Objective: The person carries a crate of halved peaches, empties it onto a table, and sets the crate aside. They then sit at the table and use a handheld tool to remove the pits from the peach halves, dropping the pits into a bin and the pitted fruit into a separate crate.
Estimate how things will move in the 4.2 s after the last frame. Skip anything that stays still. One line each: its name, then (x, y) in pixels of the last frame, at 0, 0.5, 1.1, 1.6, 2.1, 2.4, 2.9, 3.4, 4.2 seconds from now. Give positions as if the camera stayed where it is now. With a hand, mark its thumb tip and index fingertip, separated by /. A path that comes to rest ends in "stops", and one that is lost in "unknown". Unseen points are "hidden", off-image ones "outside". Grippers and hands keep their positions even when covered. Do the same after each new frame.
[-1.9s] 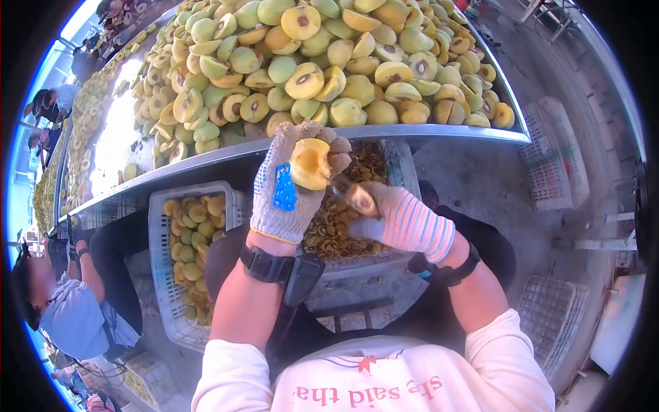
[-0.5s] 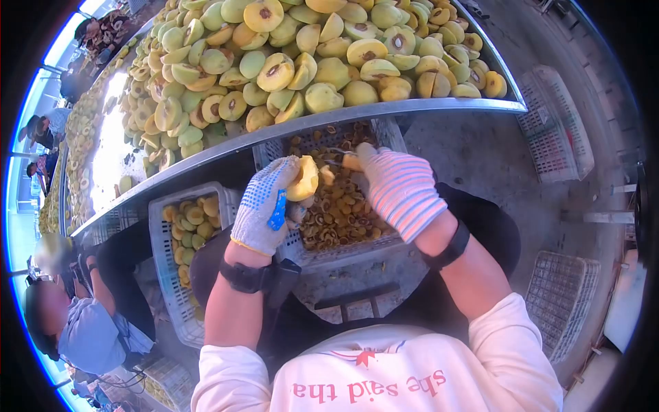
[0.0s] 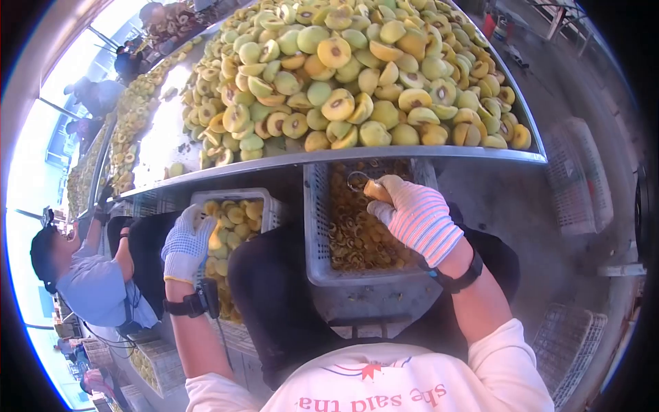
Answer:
wooden-handled pitting tool: (373, 188) (375, 177) (356, 172) (341, 179) (336, 180) (337, 183) (337, 186) (344, 200) (339, 216)
yellow-green peach half: hidden hidden (288, 125) (318, 166) (323, 172) (323, 173) (328, 175) (343, 177) (345, 198)
left hand: (214, 210)/(208, 201) (305, 125)/(286, 114) (291, 122)/(292, 109) (296, 140)/(320, 137) (305, 147)/(327, 143) (301, 149)/(325, 144) (313, 146)/(334, 146) (334, 155)/(348, 154) (345, 167)/(356, 178)
right hand: (373, 205)/(386, 194) (370, 199)/(380, 180) (345, 190)/(354, 181) (336, 193)/(336, 198) (336, 185)/(329, 203) (333, 187)/(329, 204) (334, 194)/(336, 216) (325, 225)/(334, 225) (332, 244)/(338, 245)

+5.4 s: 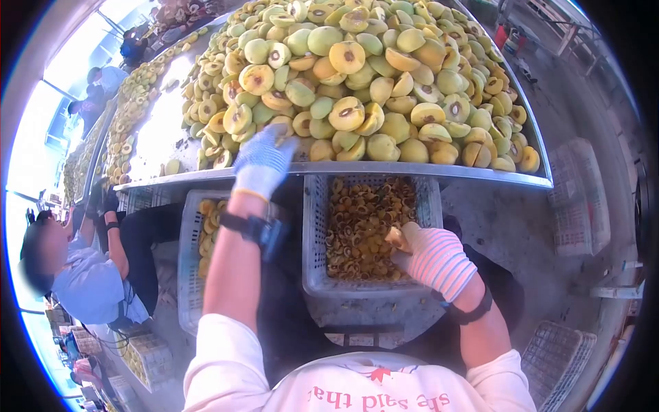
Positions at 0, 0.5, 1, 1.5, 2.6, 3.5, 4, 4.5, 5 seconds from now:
wooden-handled pitting tool: (396, 239) (396, 189) (358, 211) (351, 221) (358, 247) (370, 251) (398, 245) (391, 221) (367, 208)
pale green peach half: hidden (369, 195) (339, 193) (337, 201) (363, 216) (332, 213) hidden hidden hidden
orange-yellow peach half: (321, 151) (321, 151) (321, 151) (321, 151) (321, 151) (321, 151) (321, 151) (307, 146) (286, 139)
left hand: (299, 145)/(288, 134) (366, 212)/(376, 149) (312, 158)/(346, 159) (323, 176)/(337, 171) (358, 185)/(367, 196) (298, 171)/(337, 188) (249, 195)/(247, 201) (336, 150)/(310, 122) (268, 130)/(286, 115)
right hand: (397, 255)/(411, 241) (376, 210)/(381, 196) (347, 232)/(367, 213) (347, 243)/(361, 227) (341, 276)/(349, 272) (366, 286)/(376, 275) (403, 270)/(415, 251) (390, 244)/(406, 230) (354, 233)/(373, 215)

